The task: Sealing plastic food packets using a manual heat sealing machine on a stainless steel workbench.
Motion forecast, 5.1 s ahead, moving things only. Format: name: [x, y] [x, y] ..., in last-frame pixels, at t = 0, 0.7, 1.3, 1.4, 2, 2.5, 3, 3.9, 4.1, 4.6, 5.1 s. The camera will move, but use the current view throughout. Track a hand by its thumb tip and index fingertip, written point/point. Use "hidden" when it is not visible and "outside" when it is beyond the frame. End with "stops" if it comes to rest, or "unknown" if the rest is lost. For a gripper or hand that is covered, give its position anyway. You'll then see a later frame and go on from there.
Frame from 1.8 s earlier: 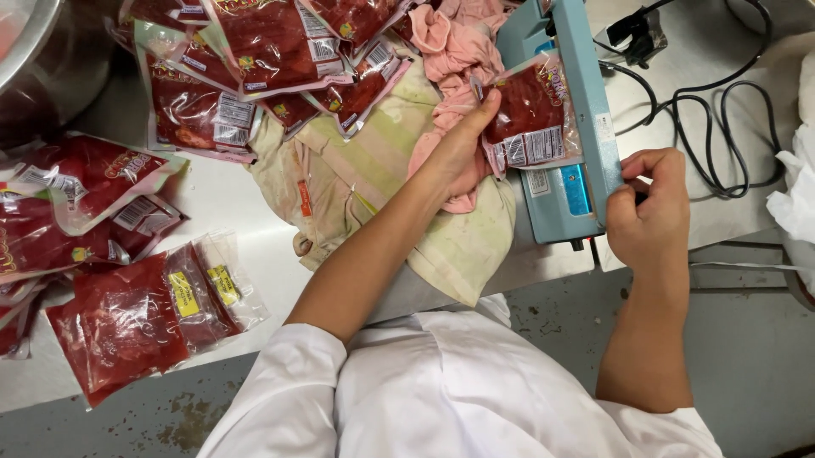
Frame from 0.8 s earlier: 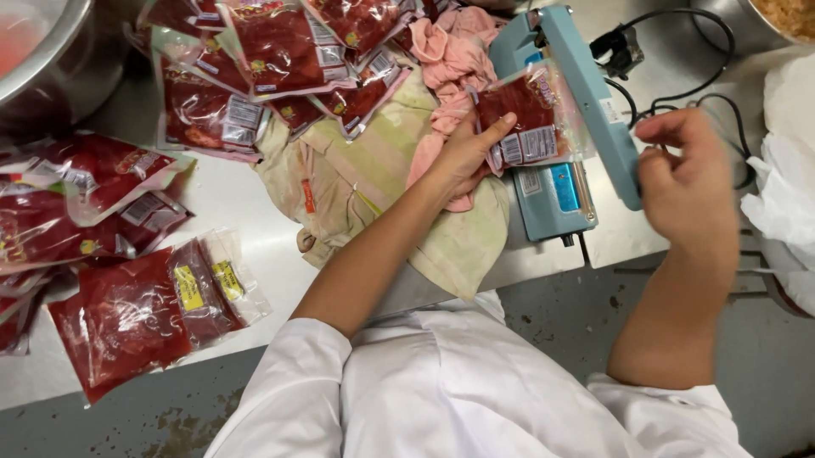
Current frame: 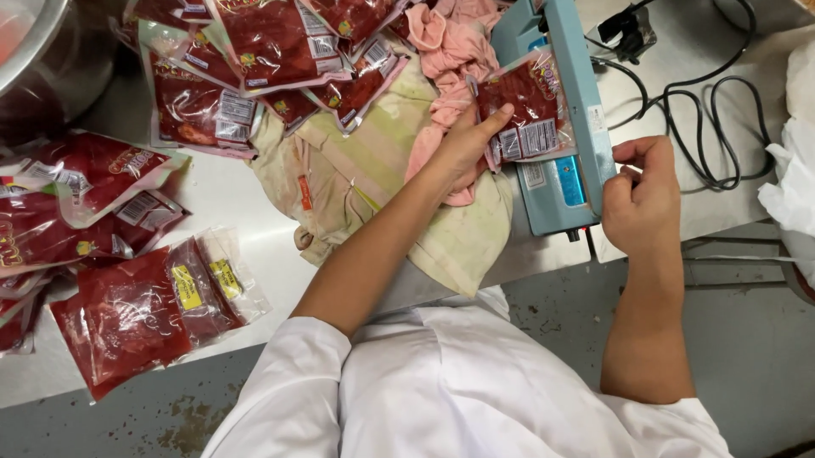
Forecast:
red pork packet: [523, 108] [525, 110] [533, 98] [511, 116] [397, 203] [401, 208] [407, 207] [401, 192] [396, 192] [401, 199] [408, 197]
blue heat sealer lever arm with black knob: [582, 102] [580, 102] [610, 90] [611, 89] [611, 97] stops
left hand: [510, 106]/[509, 97] [510, 106]/[510, 97] [523, 93]/[512, 84] [499, 110]/[495, 97] [371, 181]/[369, 162] [366, 188]/[373, 174] [368, 187]/[376, 178] [400, 215]/[387, 182] [405, 216]/[391, 186] [409, 225]/[393, 191] [407, 219]/[398, 198]
right hand: [627, 177]/[622, 159] [633, 178]/[622, 158] [679, 116]/[675, 108] [691, 125]/[700, 104] [438, 191]/[441, 193] [442, 188]/[448, 199] [444, 190]/[451, 201] [421, 208]/[425, 195] [422, 215]/[425, 183] [423, 220]/[437, 194] [466, 200]/[456, 214]

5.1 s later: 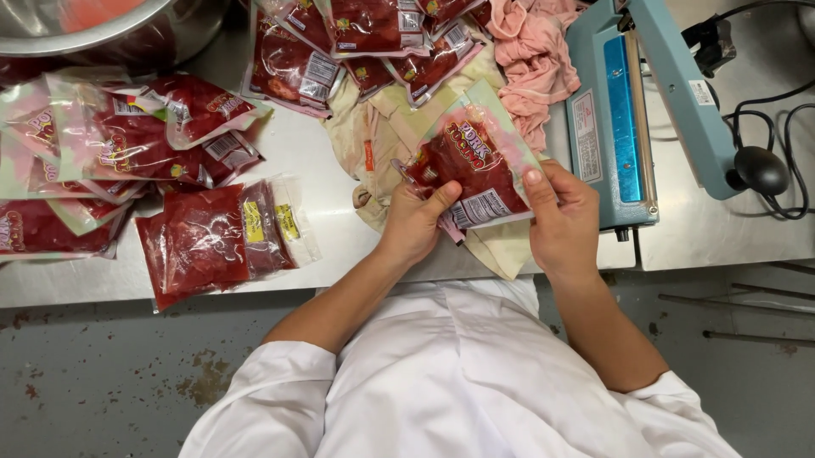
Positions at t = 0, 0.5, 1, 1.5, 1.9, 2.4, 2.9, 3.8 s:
red pork packet: [474, 162] [472, 161] [478, 154] [490, 177] [487, 181] [443, 145] [313, 32] [302, 58]
left hand: [467, 184]/[461, 164] [462, 181]/[456, 164] [473, 176]/[464, 150] [472, 201]/[461, 171] [468, 202]/[459, 181] [427, 162]/[419, 146] [336, 10]/outside outside
right hand: [531, 170]/[518, 182] [527, 175]/[515, 185] [495, 178]/[513, 143] [486, 201]/[497, 162] [477, 197]/[485, 167] [451, 173]/[448, 154] [470, 178]/[470, 155] [521, 200]/[505, 187]

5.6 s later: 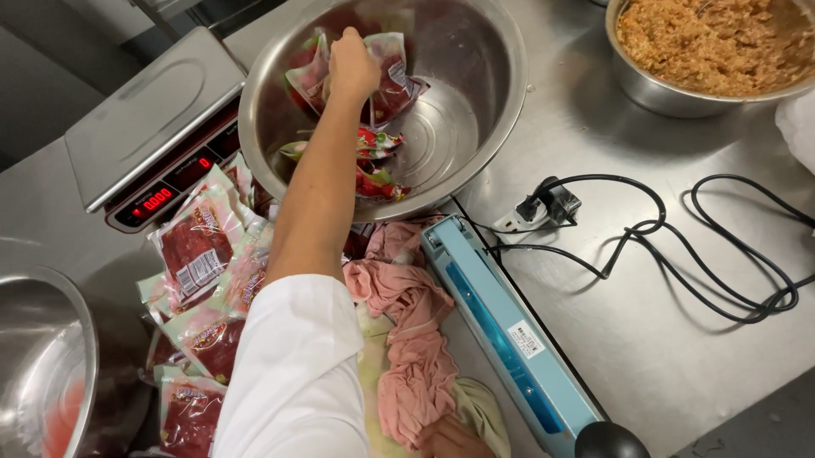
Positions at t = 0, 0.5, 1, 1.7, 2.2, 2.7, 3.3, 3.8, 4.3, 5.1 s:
red pork packet: [388, 79] [393, 62] outside outside outside outside outside outside outside outside
left hand: [361, 65]/[358, 50] [355, 18]/[356, 19] [286, 402]/[287, 398] outside outside outside/[262, 438] outside/[345, 421] outside outside/[360, 454] [372, 454]/[360, 436]
right hand: outside outside [430, 421]/[425, 395] outside/[414, 430] outside [381, 416]/[379, 401] [380, 456]/[377, 414] outside/[379, 422] outside/[369, 426] [374, 435]/[376, 415]

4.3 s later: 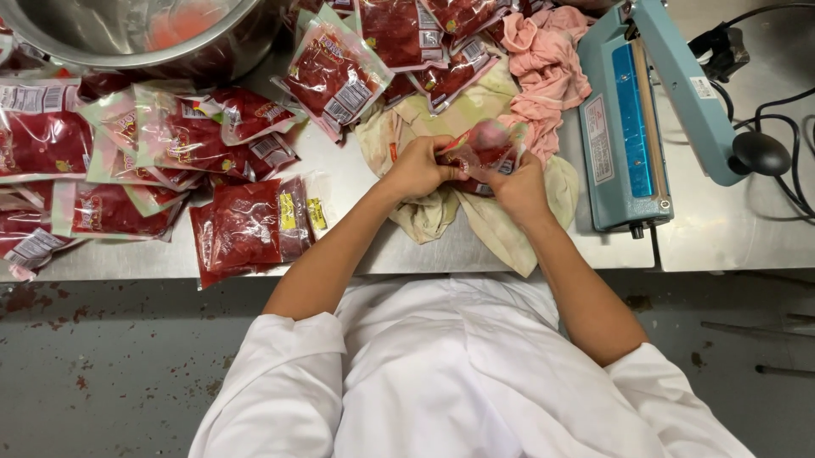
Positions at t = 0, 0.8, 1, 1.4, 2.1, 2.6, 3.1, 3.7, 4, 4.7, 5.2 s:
red pork packet: [484, 156] [481, 156] [479, 154] [478, 156] [467, 150] [462, 143] [465, 146] [467, 158] [464, 163] [467, 165] [455, 167]
left hand: [472, 181]/[466, 165] [474, 171]/[465, 157] [472, 165]/[465, 152] [453, 157]/[448, 125] [419, 129]/[431, 129] [415, 124]/[422, 141] [414, 116]/[428, 135] [412, 150]/[422, 170] [418, 154]/[431, 160] [420, 145]/[429, 158] [422, 143]/[429, 157]
right hand: [465, 164]/[483, 148] [474, 165]/[483, 150] [476, 166]/[490, 149] [511, 155]/[507, 158] [503, 165]/[511, 163] [509, 144]/[509, 124] [520, 120]/[509, 123] [520, 149]/[512, 158] [517, 147]/[514, 155] [528, 145]/[516, 155] [466, 164]/[464, 166]

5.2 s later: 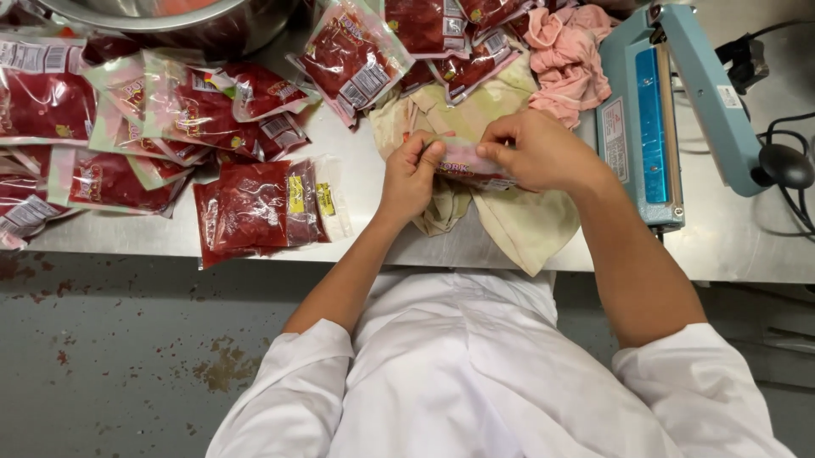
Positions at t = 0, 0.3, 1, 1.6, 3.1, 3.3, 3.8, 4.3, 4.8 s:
red pork packet: [471, 163] [507, 164] [635, 123] [635, 111] [613, 120] [616, 116] [615, 118] [618, 116] [610, 115]
blue heat sealer lever arm with black knob: [714, 99] [714, 99] [714, 99] [714, 99] [682, 110] [682, 111] [678, 113] [690, 104] [674, 110]
left hand: [440, 136]/[447, 151] [452, 150]/[479, 131] [645, 119]/[589, 104] [656, 105]/[589, 100] [593, 102]/[587, 111] [613, 108]/[598, 105] [611, 112]/[593, 108] [611, 113]/[593, 109] [596, 101]/[596, 102]
right hand: [483, 161]/[480, 163] [550, 147]/[549, 159] [688, 121]/[692, 124] [688, 108]/[685, 108] [711, 175]/[716, 158] [710, 176]/[717, 157] [709, 179]/[712, 160] [737, 160]/[736, 140] [705, 175]/[710, 157]

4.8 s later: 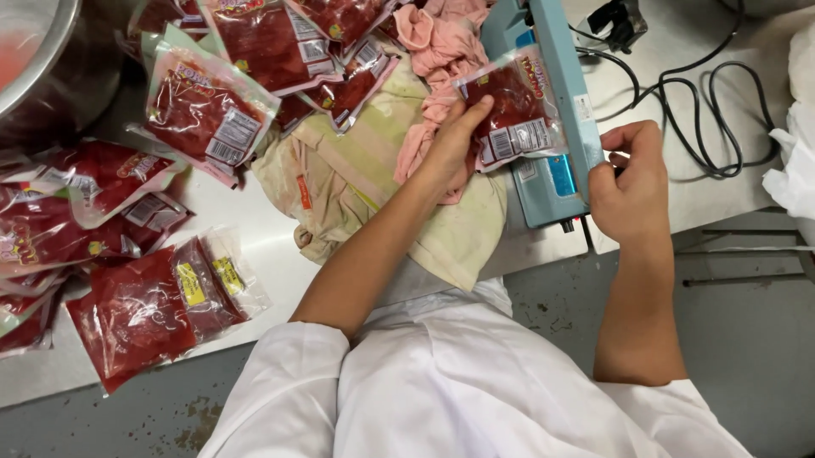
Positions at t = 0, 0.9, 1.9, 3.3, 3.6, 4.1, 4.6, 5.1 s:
red pork packet: [509, 108] [513, 105] [381, 177] [371, 195] [359, 169] [389, 159] [404, 167] [386, 184]
blue heat sealer lever arm with black knob: [568, 98] [570, 100] [590, 97] stops
left hand: [490, 99]/[493, 95] [502, 96]/[496, 83] [350, 165]/[350, 143] [371, 191]/[360, 173] [336, 180]/[344, 166] [386, 201]/[362, 158] [354, 220]/[346, 179] [382, 225]/[364, 194]
right hand: [610, 166]/[611, 146] [614, 172]/[610, 152] [425, 168]/[424, 173] [386, 190]/[391, 185] [404, 194]/[395, 156] [391, 210]/[390, 182] [393, 201]/[396, 176] [394, 212]/[389, 190]

